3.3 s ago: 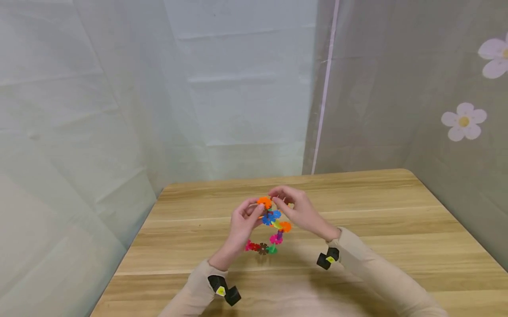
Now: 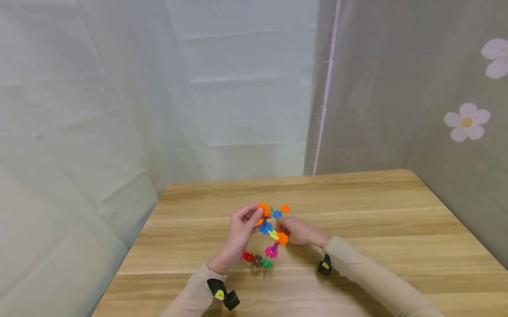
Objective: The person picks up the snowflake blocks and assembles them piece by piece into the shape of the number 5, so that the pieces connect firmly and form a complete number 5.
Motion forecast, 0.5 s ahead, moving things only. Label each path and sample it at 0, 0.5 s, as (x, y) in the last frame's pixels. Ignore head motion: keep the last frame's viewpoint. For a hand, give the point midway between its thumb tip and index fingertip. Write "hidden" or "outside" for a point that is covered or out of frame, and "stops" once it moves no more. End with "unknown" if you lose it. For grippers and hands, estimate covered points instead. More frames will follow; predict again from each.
right hand: (276, 235) (269, 222)

